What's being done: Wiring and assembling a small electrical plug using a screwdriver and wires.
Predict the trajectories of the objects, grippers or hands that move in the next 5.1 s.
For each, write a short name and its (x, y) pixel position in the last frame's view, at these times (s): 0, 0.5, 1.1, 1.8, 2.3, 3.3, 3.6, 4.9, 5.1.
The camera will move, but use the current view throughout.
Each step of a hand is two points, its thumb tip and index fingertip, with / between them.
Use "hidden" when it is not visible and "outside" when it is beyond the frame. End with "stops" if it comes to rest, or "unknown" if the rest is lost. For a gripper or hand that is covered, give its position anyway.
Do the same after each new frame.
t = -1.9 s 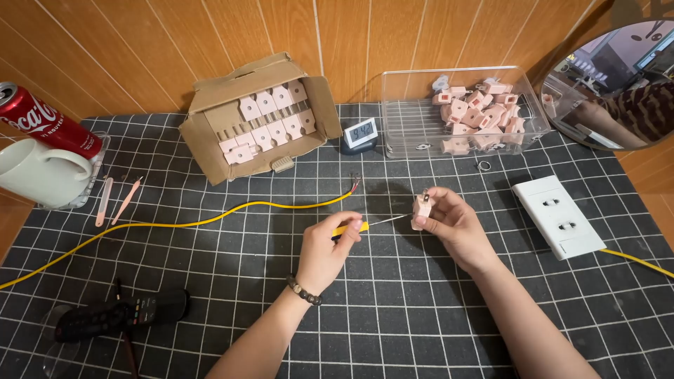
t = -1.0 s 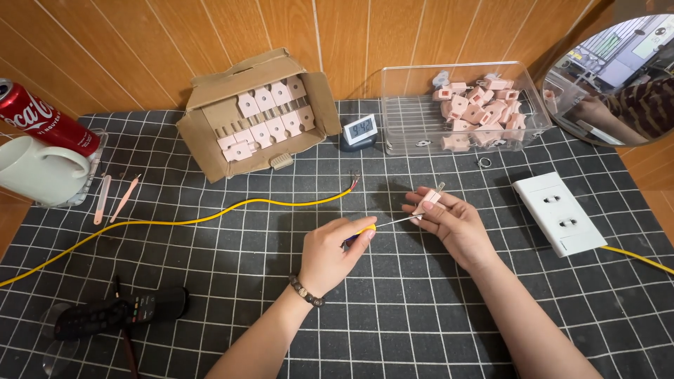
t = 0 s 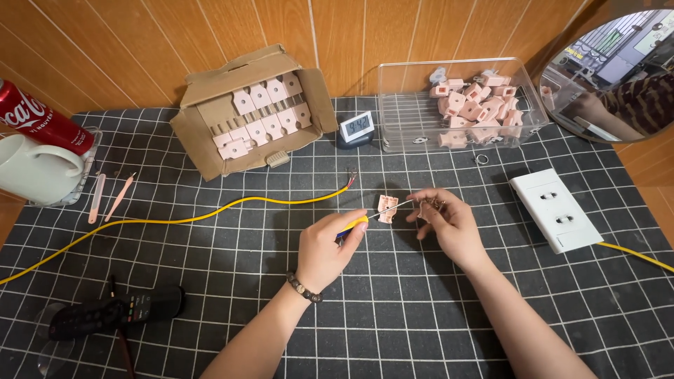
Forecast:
pink plug shell half, ribbed: (428, 207) (433, 204) (425, 205) (413, 194) (422, 190) (418, 187) stops
brass plug pin: hidden hidden hidden hidden hidden (415, 216) (413, 212) (424, 198) (425, 198)
left hand: (363, 224)/(366, 211) (364, 224)/(366, 210) (361, 220)/(358, 202) (367, 226)/(366, 213) (362, 221)/(360, 210) (354, 218)/(350, 212) (357, 217)/(355, 208) (359, 222)/(366, 214) (358, 223)/(371, 216)
right hand: (422, 206)/(413, 195) (429, 212)/(418, 177) (413, 207)/(421, 187) (420, 210)/(408, 186) (422, 211)/(413, 188) (417, 221)/(414, 214) (413, 217)/(412, 210) (430, 197)/(423, 189) (428, 199)/(422, 192)

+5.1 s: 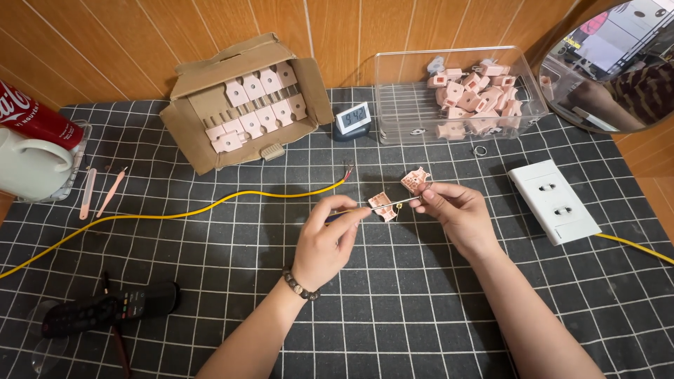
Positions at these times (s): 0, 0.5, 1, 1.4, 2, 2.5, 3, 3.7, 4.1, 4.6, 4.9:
yellow and blue screwdriver: (362, 210) (364, 220) (362, 217) (363, 217) (361, 217) (371, 221) (360, 212) (359, 212) (367, 216) (362, 212) (363, 213)
brass plug pin: (423, 191) (419, 198) (417, 198) (417, 197) (417, 197) (424, 191) (417, 214) hidden hidden hidden hidden
brass plug pin: (399, 208) (399, 208) (399, 208) (399, 208) (399, 208) (399, 208) (399, 208) (402, 210) (427, 189) (418, 195) (419, 197)
left hand: (354, 217)/(368, 210) (348, 216)/(359, 214) (364, 218)/(363, 205) (364, 220)/(366, 203) (350, 209)/(359, 207) (370, 228)/(371, 220) (359, 217)/(359, 211) (360, 216)/(360, 210) (365, 222)/(368, 209) (358, 215)/(363, 206) (358, 217)/(363, 207)
right hand: (426, 192)/(420, 185) (422, 197)/(418, 191) (421, 195)/(417, 189) (422, 194)/(418, 188) (420, 194)/(417, 189) (427, 190)/(424, 183) (423, 219)/(418, 212) (407, 214)/(408, 212) (431, 191)/(426, 191) (422, 197)/(414, 187) (418, 202)/(408, 193)

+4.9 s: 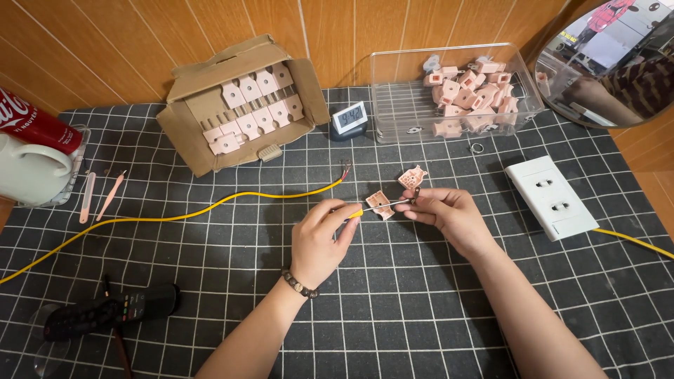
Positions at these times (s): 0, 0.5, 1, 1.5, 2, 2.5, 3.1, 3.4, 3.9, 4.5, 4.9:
yellow and blue screwdriver: (359, 213) (359, 213) (361, 215) (361, 212) (361, 215) (357, 216) (360, 213) (358, 219) (359, 215) (357, 213) (374, 225)
brass plug pin: (415, 196) (413, 192) (418, 191) (413, 195) (415, 195) (413, 197) (413, 197) (413, 196) (413, 197) (412, 197) (441, 174)
left hand: (354, 216)/(359, 207) (356, 217)/(359, 206) (360, 220)/(360, 208) (355, 215)/(361, 210) (353, 215)/(364, 207) (342, 208)/(354, 211) (359, 219)/(358, 197) (346, 211)/(354, 214) (362, 219)/(361, 207) (348, 212)/(355, 207) (370, 231)/(374, 220)
right hand: (414, 200)/(404, 192) (416, 192)/(410, 190) (422, 187)/(415, 185) (419, 191)/(412, 187) (420, 192)/(416, 187) (413, 194)/(410, 188) (418, 192)/(414, 187) (416, 193)/(412, 188) (416, 193)/(414, 187) (414, 194)/(413, 187) (439, 175)/(441, 169)

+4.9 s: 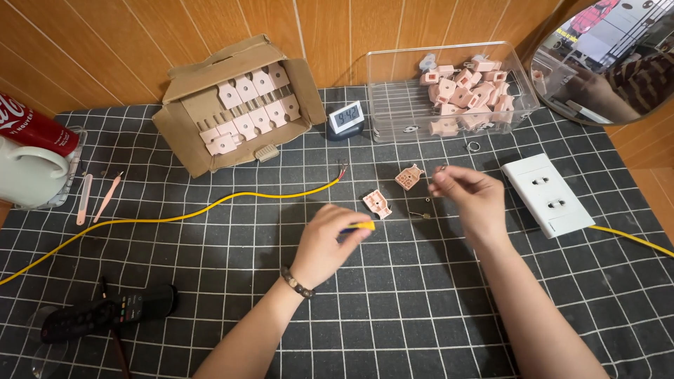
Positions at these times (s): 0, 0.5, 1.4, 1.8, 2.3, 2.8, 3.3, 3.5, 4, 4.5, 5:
yellow and blue screwdriver: (371, 225) (378, 249) stops
brass plug pin: (437, 174) (425, 179) (405, 203) (397, 208) (391, 215) (391, 216) (393, 220) (393, 225) (391, 226) (393, 223) (391, 228)
yellow cable with stripped ends: (171, 220) (171, 220) (187, 247) (197, 247) (198, 244) (199, 243) (203, 246) (202, 244) (203, 247) (205, 252) (203, 260)
left hand: (367, 231)/(370, 220) (345, 213)/(340, 198) (340, 222)/(360, 196) (351, 230)/(381, 220) (353, 234)/(384, 230) (353, 240)/(379, 235) (358, 240)/(387, 241) (358, 240)/(387, 240) (358, 241)/(386, 242) (362, 249)/(386, 249) (367, 242)/(382, 239)
right hand: (435, 174)/(437, 168) (422, 183)/(423, 178) (402, 207)/(399, 191) (402, 205)/(397, 197) (394, 213)/(391, 207) (394, 215)/(390, 209) (397, 217)/(389, 210) (396, 220)/(389, 216) (396, 223)/(389, 222) (397, 223)/(390, 217) (392, 225)/(389, 223)

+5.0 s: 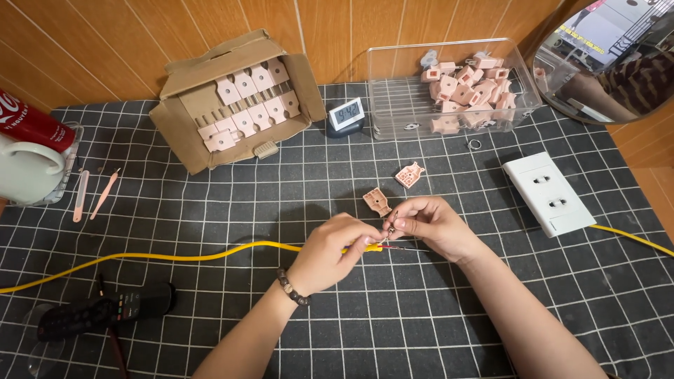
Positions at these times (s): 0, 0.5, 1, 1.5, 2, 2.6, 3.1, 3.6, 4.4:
yellow and blue screwdriver: (377, 247) (372, 239) (340, 199) (339, 215) (339, 216) (345, 215) (345, 217) (346, 216) (336, 218)
brass plug pin: (391, 226) (385, 243) (405, 197) stops
yellow cable with stripped ends: (201, 258) (200, 270) (212, 247) stops
left hand: (367, 240)/(382, 238) (362, 243)/(370, 232) (338, 208)/(337, 190) (336, 209)/(339, 209) (334, 209)/(336, 210) (339, 217)/(349, 206) (335, 218)/(338, 197) (345, 222)/(351, 210) (351, 224)/(347, 203)
right hand: (392, 223)/(389, 220) (382, 241)/(377, 236) (414, 188)/(408, 187) (403, 194)/(400, 191) stops

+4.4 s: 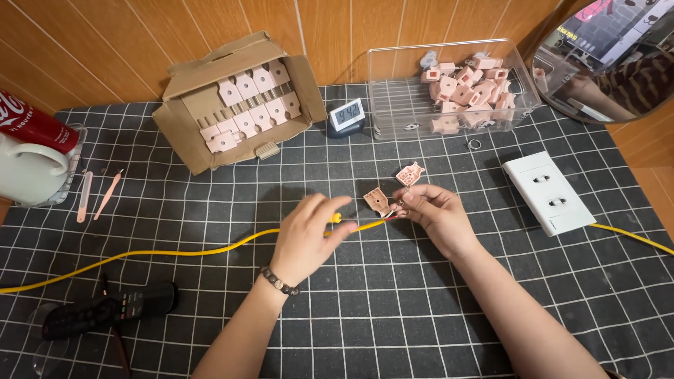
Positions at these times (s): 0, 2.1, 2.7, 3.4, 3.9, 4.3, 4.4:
yellow and blue screwdriver: (337, 218) (357, 244) (355, 224) (333, 219) (338, 222) stops
brass plug pin: (401, 200) (384, 190) (386, 199) stops
left hand: (352, 224)/(348, 203) (359, 240)/(362, 232) (357, 235)/(359, 207) (327, 213)/(331, 210) (333, 227)/(342, 218) (334, 220)/(344, 211) (331, 217)/(339, 210)
right hand: (405, 193)/(399, 191) (396, 206)/(399, 197) (401, 205)/(398, 205) (399, 213)/(395, 207) stops

